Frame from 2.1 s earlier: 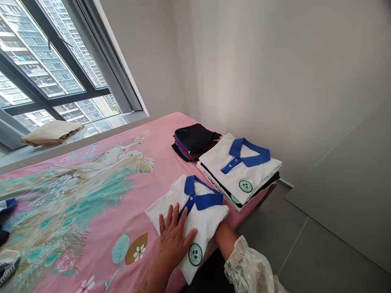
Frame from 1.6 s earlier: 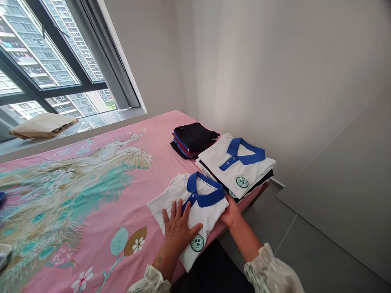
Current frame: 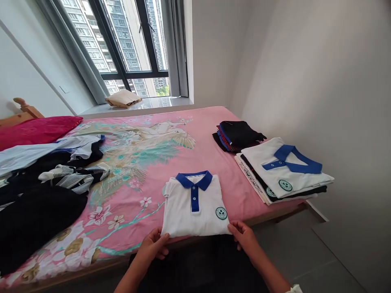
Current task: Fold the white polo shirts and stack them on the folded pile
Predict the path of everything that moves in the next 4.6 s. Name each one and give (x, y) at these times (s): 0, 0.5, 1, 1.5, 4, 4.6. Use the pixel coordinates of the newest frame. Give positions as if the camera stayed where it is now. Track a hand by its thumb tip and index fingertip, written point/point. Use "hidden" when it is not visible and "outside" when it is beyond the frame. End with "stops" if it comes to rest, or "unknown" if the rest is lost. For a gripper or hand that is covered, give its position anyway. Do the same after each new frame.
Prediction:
left hand: (170, 232)/(168, 233) (164, 231)/(161, 243) (170, 190)/(168, 197) (169, 186)/(167, 189) (168, 185)/(166, 192) (166, 202)/(163, 212)
right hand: (229, 226)/(230, 228) (228, 223)/(230, 229) (218, 185)/(220, 190) (217, 180)/(218, 184) (217, 177)/(218, 183) (221, 191)/(222, 198)

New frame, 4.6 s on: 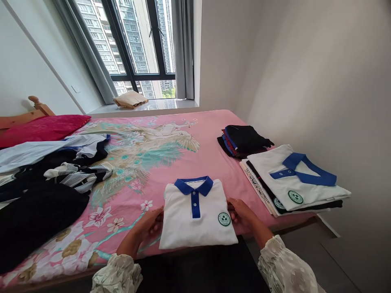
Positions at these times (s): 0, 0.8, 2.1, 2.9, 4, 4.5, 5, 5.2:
left hand: (167, 207)/(164, 217) (167, 214)/(162, 226) (163, 232)/(161, 243) (167, 200)/(164, 209) (170, 192)/(167, 200) (167, 191)/(164, 198) (168, 191)/(162, 195) (168, 191)/(162, 196)
right hand: (225, 198)/(226, 206) (227, 206)/(227, 214) (232, 226)/(232, 232) (206, 201)/(204, 191) (219, 187)/(221, 190) stops

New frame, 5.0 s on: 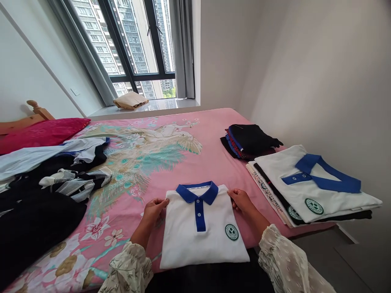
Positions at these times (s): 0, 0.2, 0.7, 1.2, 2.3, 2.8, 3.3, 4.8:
white polo shirt with blue collar: (201, 228) (201, 227) (201, 227) (201, 227) (201, 227) (201, 228) (200, 227) (220, 205)
left hand: (169, 199)/(163, 204) (170, 199)/(163, 204) (168, 207)/(165, 216) (168, 215)/(162, 226) (167, 229)/(164, 236) (162, 242)/(162, 241) (179, 253)/(173, 230) unknown
right hand: (227, 191)/(228, 195) (227, 191)/(228, 195) (229, 196)/(230, 202) (231, 202)/(232, 210) (232, 213)/(235, 223) (234, 221)/(234, 219) (206, 240)/(209, 219) (268, 231)/(247, 208)

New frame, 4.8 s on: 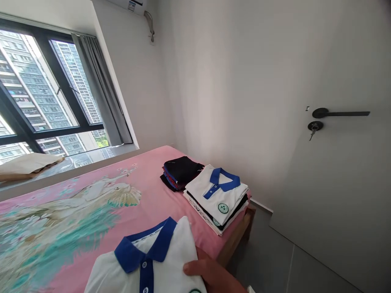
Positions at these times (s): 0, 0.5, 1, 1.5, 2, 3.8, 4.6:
white polo shirt with blue collar: (148, 267) (215, 186) (222, 195) (223, 195) (220, 193) (223, 196) (223, 196)
right hand: (183, 267)/(172, 252) (240, 185)/(236, 180) unknown

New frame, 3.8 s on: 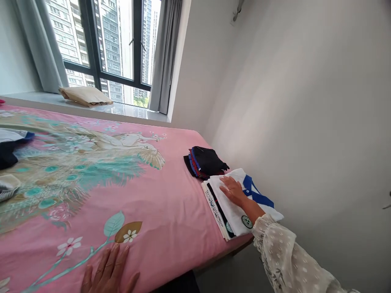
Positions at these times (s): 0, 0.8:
right hand: (221, 185)/(220, 178) (266, 228)/(286, 227)

